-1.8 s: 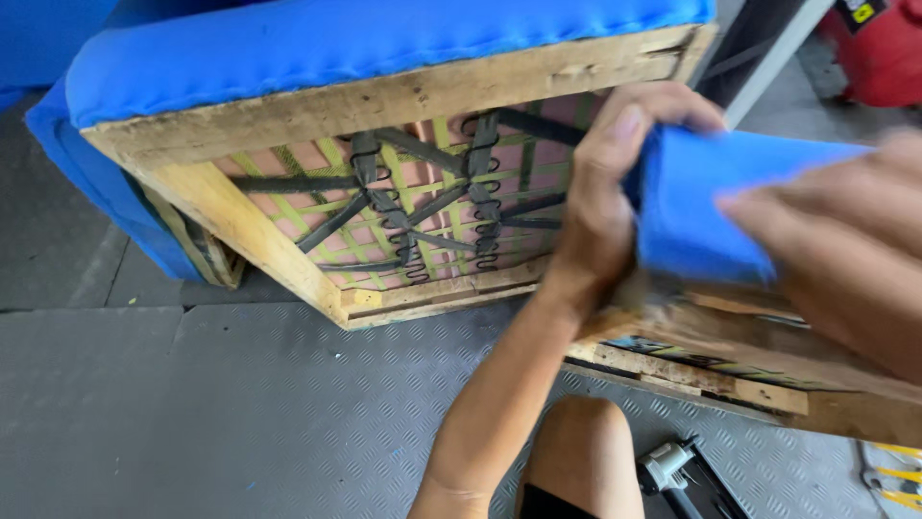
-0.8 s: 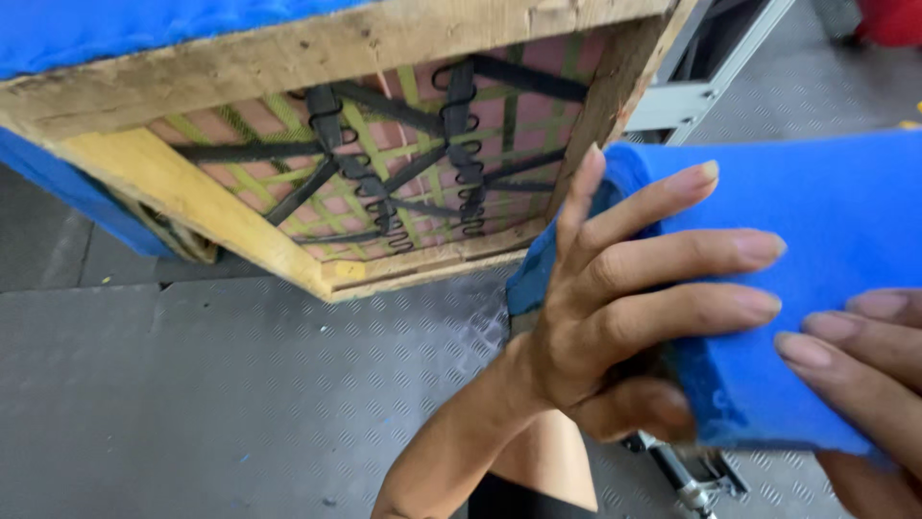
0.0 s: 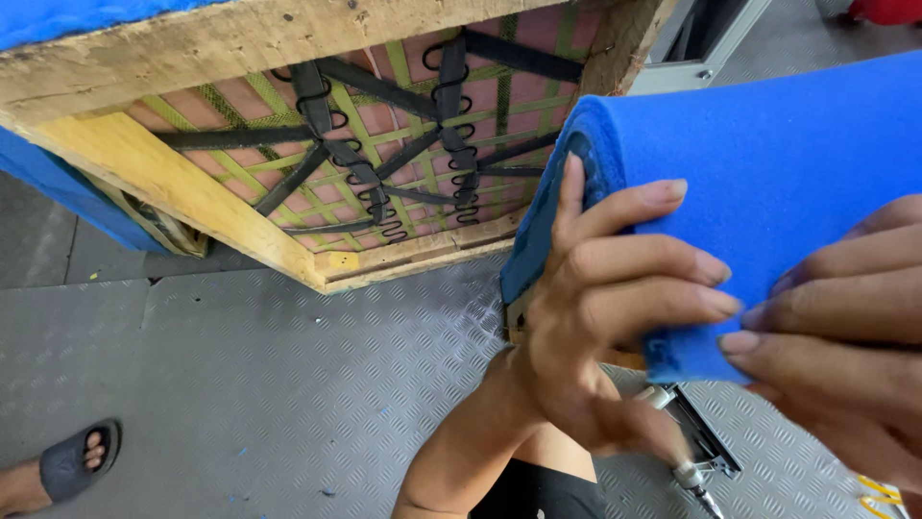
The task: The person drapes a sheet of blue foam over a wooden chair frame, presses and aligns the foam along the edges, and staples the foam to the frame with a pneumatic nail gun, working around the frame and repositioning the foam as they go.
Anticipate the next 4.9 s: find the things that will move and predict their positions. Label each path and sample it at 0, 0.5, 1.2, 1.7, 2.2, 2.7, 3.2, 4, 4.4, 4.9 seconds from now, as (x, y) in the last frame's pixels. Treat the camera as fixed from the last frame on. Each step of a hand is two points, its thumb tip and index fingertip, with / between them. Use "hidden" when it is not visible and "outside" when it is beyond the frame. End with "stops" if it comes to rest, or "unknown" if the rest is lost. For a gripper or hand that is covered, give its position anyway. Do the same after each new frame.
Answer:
blue foam sheet: (764, 195) (756, 203) (724, 194) (718, 248) (733, 277) (544, 326) (618, 253) (634, 240) (613, 248) (604, 262)
wooden chair frame: (627, 358) (835, 339) (802, 339) (847, 396) (756, 361) (638, 444) (702, 407) stops
pneumatic nail gun: (684, 432) (684, 432) (684, 432) outside outside outside outside outside outside outside
left hand: (677, 394)/(693, 315) (636, 396)/(624, 364) (558, 378)/(546, 367) (587, 396)/(571, 418) (481, 382)/(472, 377) (375, 461)/(411, 426) (402, 342)/(501, 405) (411, 391)/(455, 441) (395, 389)/(471, 382) (389, 434)/(479, 437)
right hand: (721, 389)/(723, 353) (780, 414)/(802, 381) (625, 463)/(656, 416) (647, 461)/(654, 437) outside (452, 510)/outside (366, 424)/(407, 428) (359, 411)/(394, 418) (353, 402)/(411, 442) outside

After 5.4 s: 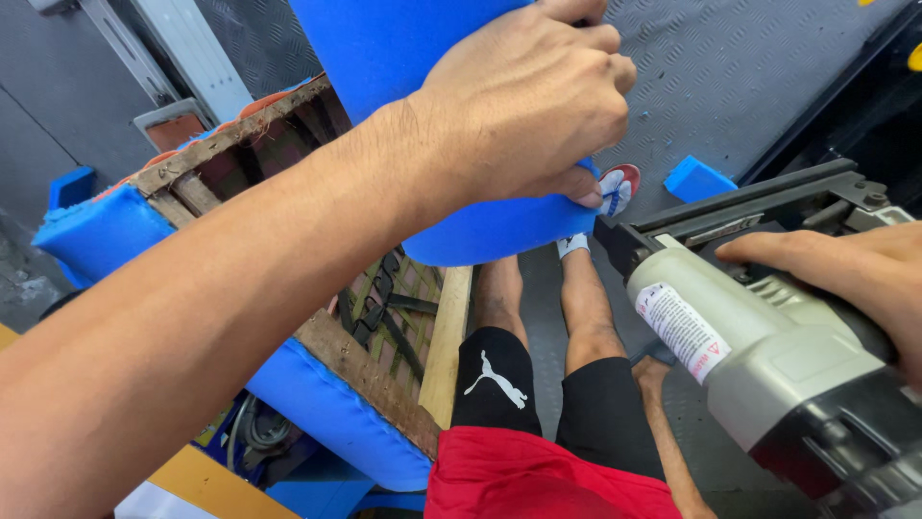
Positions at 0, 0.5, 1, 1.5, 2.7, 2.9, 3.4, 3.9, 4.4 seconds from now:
blue foam sheet: (403, 58) (406, 65) (401, 59) (411, 61) outside outside outside outside (396, 17)
pneumatic nail gun: (756, 346) (761, 334) (745, 304) (760, 336) (647, 272) (624, 295) (621, 311) (738, 331) (722, 299)
left hand: (577, 202)/(571, 134) (587, 199)/(587, 128) (574, 202)/(572, 140) (584, 198)/(581, 129) (525, 166)/(524, 80) (498, 144)/(514, 81) (512, 165)/(524, 135) (575, 149)/(592, 108) (552, 137)/(567, 117)
right hand: (769, 396)/(724, 244) (779, 389)/(721, 242) (771, 380)/(724, 230) (773, 391)/(719, 245) (704, 307)/(672, 211) (690, 321)/(644, 212) (677, 334)/(624, 224) (738, 365)/(704, 215) (742, 357)/(698, 202)

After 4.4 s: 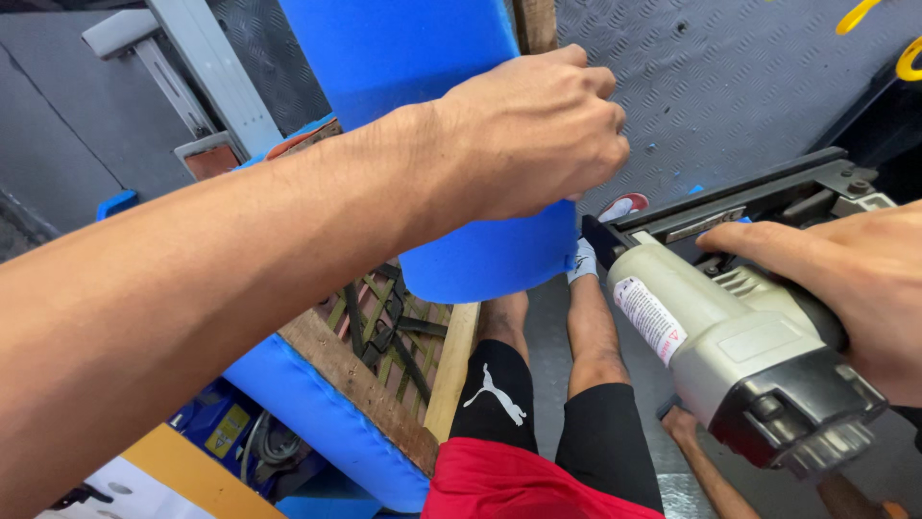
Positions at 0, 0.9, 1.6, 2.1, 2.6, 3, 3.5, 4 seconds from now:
blue foam sheet: (411, 65) (417, 62) (420, 144) outside outside (385, 11) (366, 17) (346, 21)
pneumatic nail gun: (728, 332) (666, 291) (718, 85) (668, 71) (647, 92) (692, 140) (635, 144) (606, 139)
left hand: (556, 172)/(571, 154) (549, 184)/(557, 160) (471, 151)/(485, 92) (566, 131)/(561, 97) (570, 122)/(558, 101) (547, 147)/(542, 108) (550, 135)/(538, 112) (527, 201)/(522, 170)
right hand: (748, 391)/(703, 234) (725, 329)/(702, 241) (646, 144)/(668, 109) (589, 117)/(599, 89) (574, 139)/(581, 114) (620, 190)/(629, 141) (560, 195)/(571, 147) (532, 201)/(549, 149)

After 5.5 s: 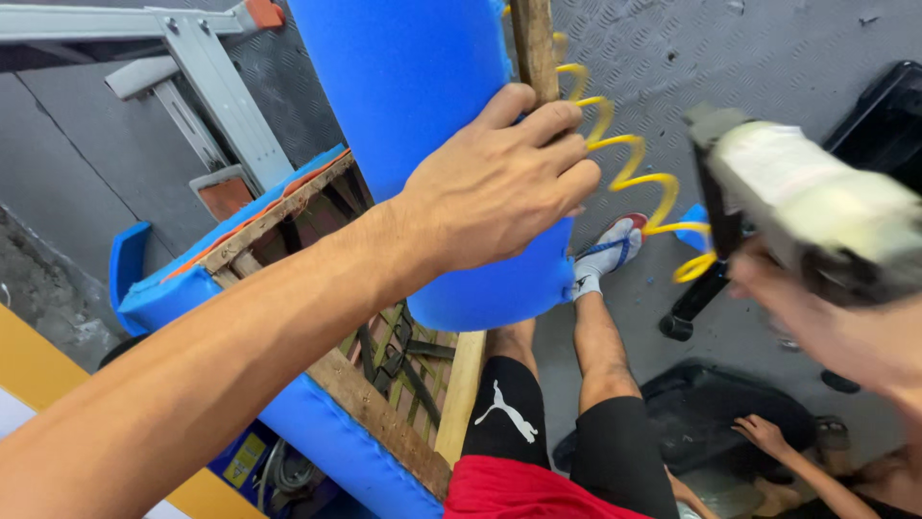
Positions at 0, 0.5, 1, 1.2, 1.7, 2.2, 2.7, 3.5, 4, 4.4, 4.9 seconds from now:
blue foam sheet: (418, 94) (432, 109) (450, 115) (448, 115) (449, 113) (417, 75) (361, 47) (390, 48) (408, 63) (418, 65) (395, 23)
pneumatic nail gun: (807, 202) (776, 347) (795, 323) (800, 321) (773, 316) (716, 314) (678, 226) (734, 260) (789, 261) (772, 255) (718, 242)
left hand: (570, 207)/(562, 179) (574, 192)/(577, 176) (584, 192)/(593, 172) (587, 190)/(594, 172) (580, 195)/(589, 175) (569, 202)/(560, 163) (488, 200)/(507, 169) (563, 157)/(553, 121) (590, 149)/(585, 111) (586, 141)/(585, 116) (558, 158)/(548, 83)
right hand: (729, 275)/(746, 273) (763, 313)/(771, 272) (772, 333)/(762, 261) (772, 342)/(755, 257) (777, 357)/(741, 241) (733, 351)/(691, 221) (638, 269)/(654, 234) (701, 277)/(713, 261) (777, 278)/(776, 225) (786, 257)/(762, 182) (767, 272)/(726, 157)

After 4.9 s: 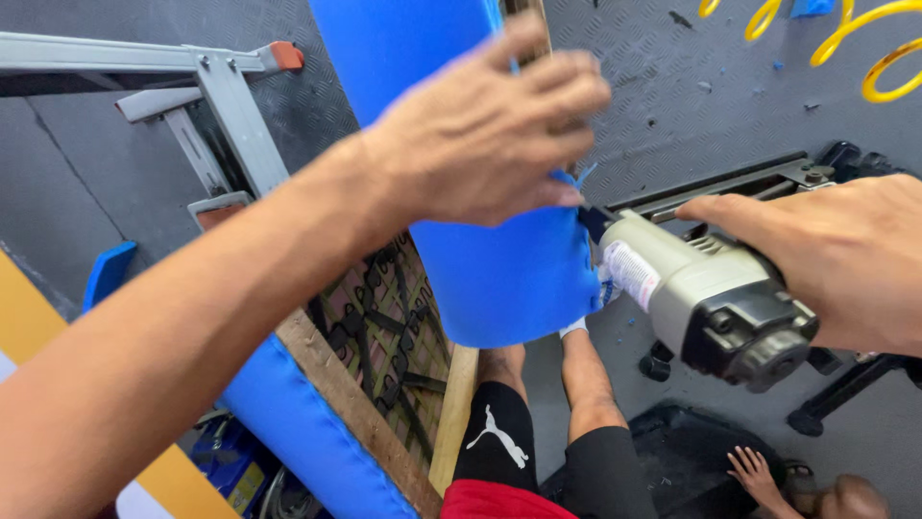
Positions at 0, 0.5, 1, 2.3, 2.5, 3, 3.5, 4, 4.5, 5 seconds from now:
blue foam sheet: (425, 79) (390, 42) (407, 81) (455, 113) (455, 114) (455, 111) (444, 99) (456, 105) (453, 100) (462, 102)
pneumatic nail gun: (699, 288) (630, 130) (627, 163) (813, 274) (812, 277) (783, 266) (783, 280) (785, 282) (777, 292) (767, 287)
left hand: (563, 206)/(557, 140) (491, 203)/(495, 129) (553, 164)/(553, 147) (589, 147)/(591, 136) (588, 148)/(593, 138) (594, 154)/(594, 145) (583, 153)/(586, 141) (586, 149)/(587, 140) stops
right hand: (743, 317)/(704, 212) (572, 182)/(574, 161) (570, 205)/(566, 198) (861, 296)/(779, 200) (865, 308)/(760, 194) (849, 324)/(742, 188) (844, 333)/(733, 194) (834, 337)/(738, 199) (847, 345)/(747, 211) (831, 326)/(766, 221)

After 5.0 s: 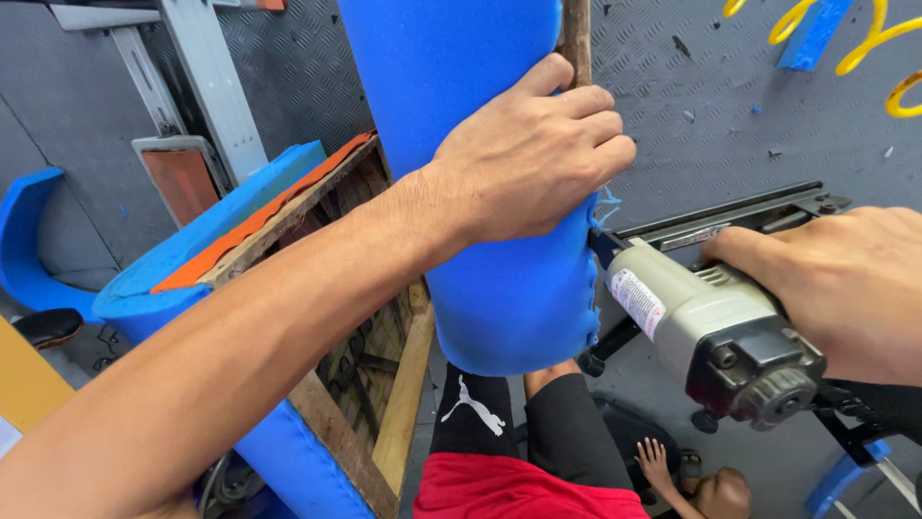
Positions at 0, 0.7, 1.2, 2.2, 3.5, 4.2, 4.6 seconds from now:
blue foam sheet: (461, 94) (410, 160) (382, 46) (429, 65) (439, 53) (429, 56) (417, 80)
pneumatic nail gun: (706, 317) (637, 162) (574, 151) (732, 236) (696, 223) (765, 247) (703, 308)
left hand: (579, 171)/(581, 164) (423, 182)/(440, 102) (505, 169)/(513, 162) (537, 134)/(536, 112) (534, 126)/(536, 111) (527, 205)/(556, 149) (540, 201)/(542, 192)
right hand: (751, 360)/(716, 258) (590, 209)/(619, 136) (524, 195)/(527, 171) (740, 269)/(705, 184) (736, 266)/(674, 153) (736, 315)/(670, 200) (705, 343)/(652, 232)

